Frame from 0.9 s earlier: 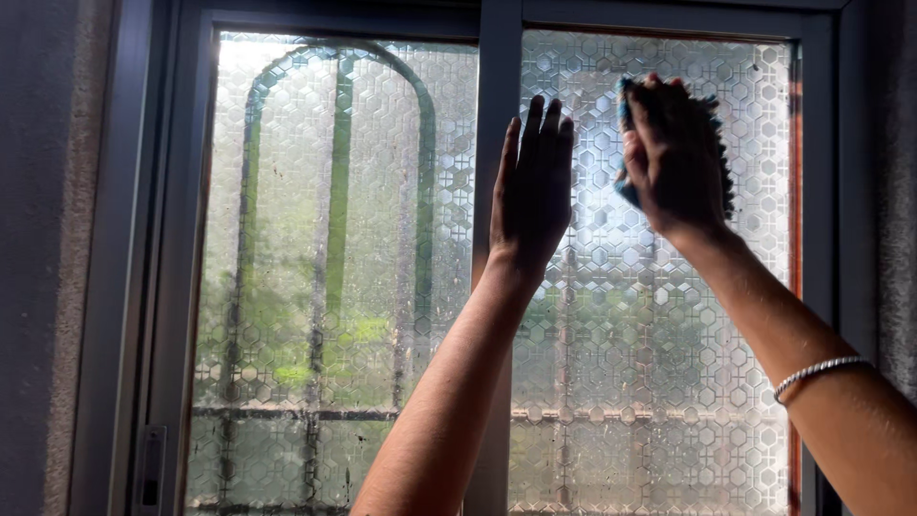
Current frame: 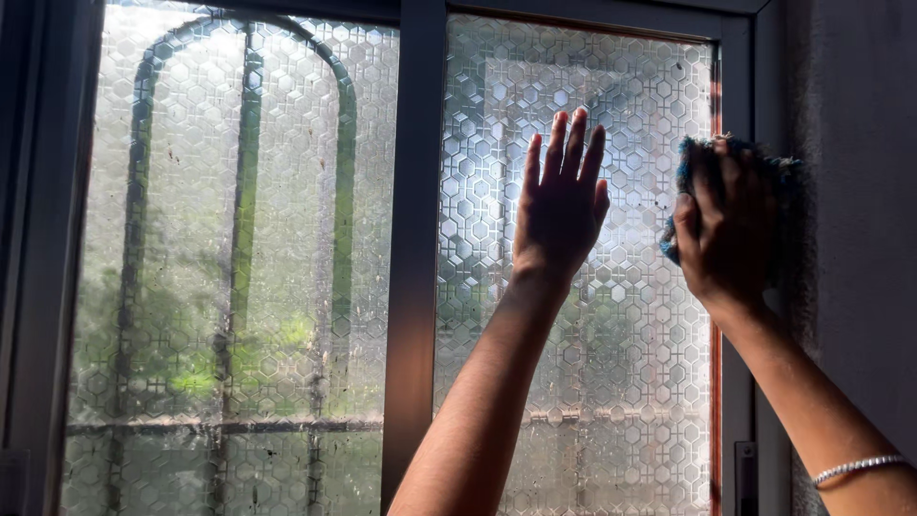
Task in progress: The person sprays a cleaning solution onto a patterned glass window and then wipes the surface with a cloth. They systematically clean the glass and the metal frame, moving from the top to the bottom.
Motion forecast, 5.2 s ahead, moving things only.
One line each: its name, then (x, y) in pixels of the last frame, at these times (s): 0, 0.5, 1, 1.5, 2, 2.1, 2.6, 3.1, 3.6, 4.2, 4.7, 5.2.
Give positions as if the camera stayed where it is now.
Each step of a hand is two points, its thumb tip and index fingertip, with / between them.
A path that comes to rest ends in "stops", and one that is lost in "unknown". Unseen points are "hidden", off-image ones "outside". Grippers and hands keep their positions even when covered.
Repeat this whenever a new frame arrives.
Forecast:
dark blue shaggy cleaning cloth: (735, 205) (619, 187) (489, 169) (458, 94) (455, 123) (457, 157) (430, 278) (450, 158) (479, 115) (511, 158) (584, 86) (721, 98)
left hand: (605, 183)/(597, 124) (531, 211)/(532, 152) (427, 188)/(413, 124) (429, 118)/(389, 62) (423, 158)/(387, 94) (419, 196)/(381, 128) (411, 333)/(370, 257) (415, 191)/(390, 136) (474, 161)/(418, 93) (473, 169)/(446, 119) (549, 176)/(520, 105) (607, 198)/(598, 138)
right hand: (684, 199)/(699, 151) (578, 184)/(576, 134) (434, 181)/(433, 124) (405, 90)/(405, 26) (398, 113)/(408, 51) (400, 151)/(413, 87) (371, 273)/(392, 205) (397, 149)/(404, 90) (433, 120)/(442, 56) (464, 167)/(471, 117) (535, 85)/(547, 47) (686, 105)/(694, 86)

